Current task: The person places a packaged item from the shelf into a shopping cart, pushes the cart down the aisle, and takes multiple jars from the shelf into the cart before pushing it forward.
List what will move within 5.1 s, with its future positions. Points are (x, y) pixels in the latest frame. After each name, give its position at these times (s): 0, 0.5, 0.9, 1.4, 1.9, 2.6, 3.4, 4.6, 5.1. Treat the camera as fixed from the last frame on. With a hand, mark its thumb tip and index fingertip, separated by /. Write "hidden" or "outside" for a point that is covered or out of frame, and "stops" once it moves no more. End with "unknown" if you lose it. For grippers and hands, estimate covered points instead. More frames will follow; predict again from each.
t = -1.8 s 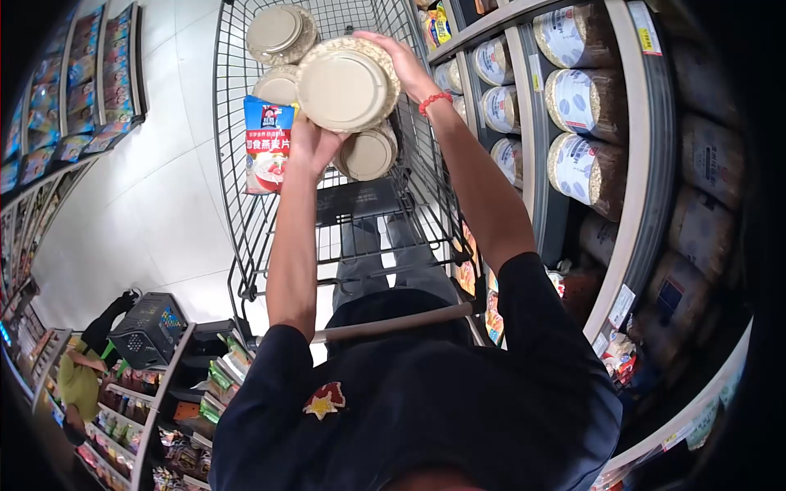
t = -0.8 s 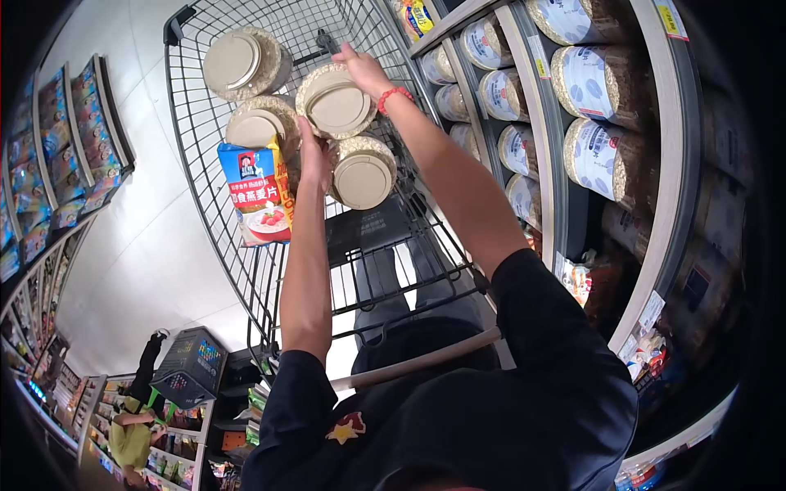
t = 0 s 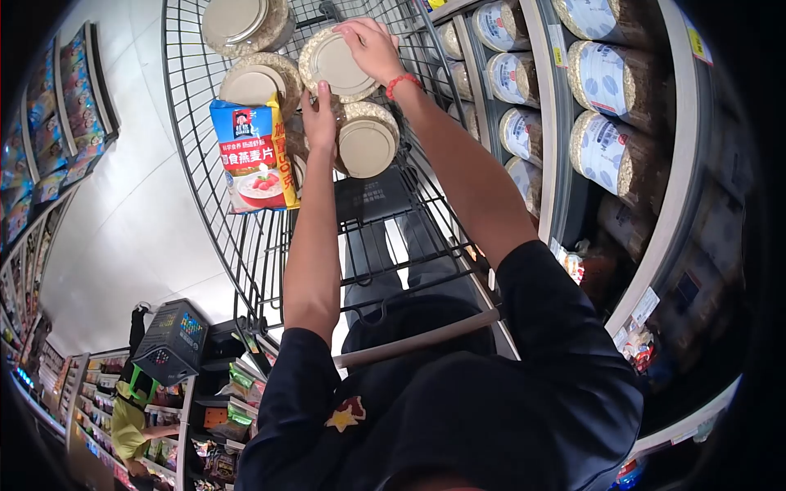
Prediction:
clear oat jar with beige lid: (338, 63) (353, 45) stops
clear oat jar with beige lid: hidden (720, 235) (720, 235) (720, 235) (720, 235) (709, 231) (695, 223) (636, 122) outside
wire shopping cart: (325, 153) (325, 153) (325, 153) (325, 153) (357, 120) (346, 122) stops
left hand: (321, 84)/(310, 91) (360, 126)/(343, 105) (415, 156)/(411, 122) (442, 154)/(439, 135) (468, 186)/(466, 178) (484, 167)/(480, 158) (729, 273)/(734, 230) (591, 321)/(663, 177) outside
right hand: (343, 32)/(336, 32) (447, 146)/(435, 135) (665, 321)/(663, 304) (695, 325)/(701, 316) unknown

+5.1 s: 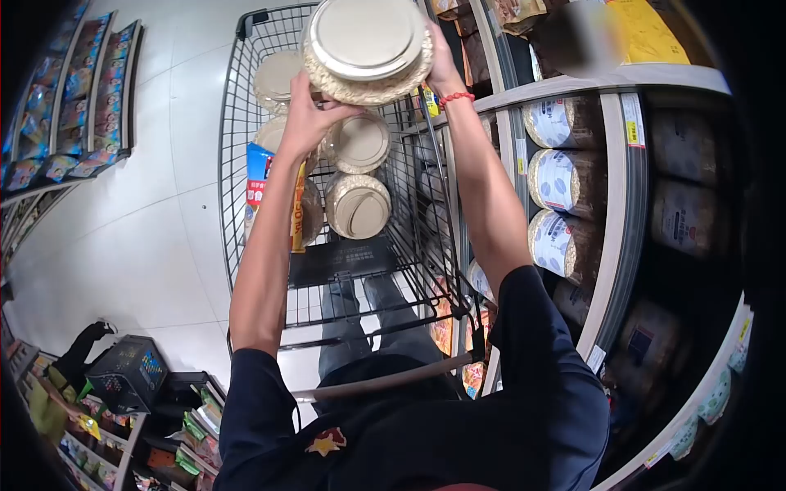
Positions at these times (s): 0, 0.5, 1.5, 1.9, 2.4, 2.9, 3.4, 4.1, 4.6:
clear oat jar with beige lid: (367, 47) (356, 72) (360, 76) (357, 84) stops
wire shopping cart: (344, 196) (344, 196) (344, 196) (344, 196) (372, 197) (399, 296) (388, 347) (317, 423) (287, 444)
left hand: (361, 111)/(330, 66) (352, 105)/(327, 77) (349, 82)/(326, 89) (361, 116)/(345, 100) (358, 181)/(345, 153) (341, 331)/(331, 308) (316, 350)/(309, 330) (321, 440)/(305, 422) (304, 453)/(288, 438)
right hand: (429, 19)/(405, 12) (382, 31)/(363, 36) (366, 51)/(368, 45) (364, 100)/(362, 79) (410, 348)/(410, 329) (409, 366)/(411, 363) (398, 411)/(403, 405) (363, 426)/(366, 424) (340, 450)/(344, 448)

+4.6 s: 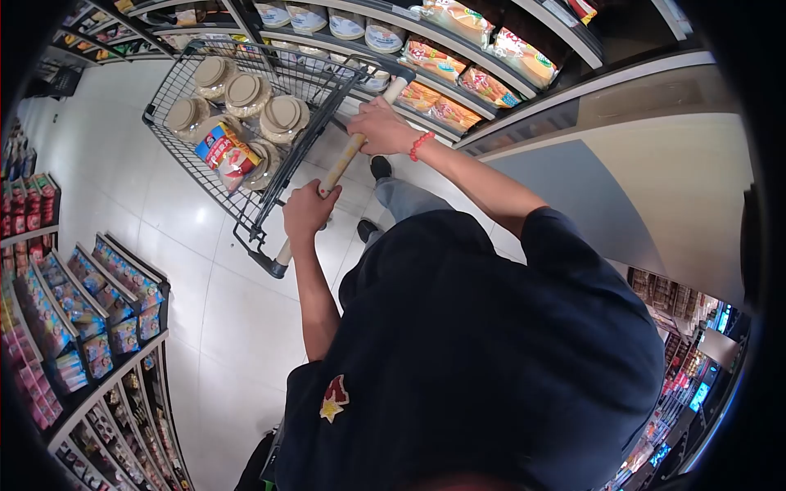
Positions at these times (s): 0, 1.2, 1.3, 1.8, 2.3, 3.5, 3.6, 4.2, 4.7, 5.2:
wire shopping cart: (254, 133) (256, 132) (258, 130) (249, 129) (242, 132) (238, 138) (239, 133) (253, 97) (247, 87) (225, 92)
left hand: (341, 188)/(321, 195) (341, 179)/(321, 187) (343, 179)/(323, 185) (343, 189)/(323, 190) (340, 188)/(325, 194) (337, 191)/(324, 197) (339, 189)/(329, 199) (339, 188)/(329, 197) (334, 169)/(323, 174) (320, 155)/(315, 165)
right hand: (362, 149)/(358, 140) (362, 136)/(356, 128) (364, 135)/(357, 128) (365, 147)/(356, 136) (376, 151)/(385, 130) (367, 144)/(363, 130) (365, 143)/(359, 130) (369, 132)/(361, 125) (361, 115)/(353, 111) (345, 100)/(333, 101)

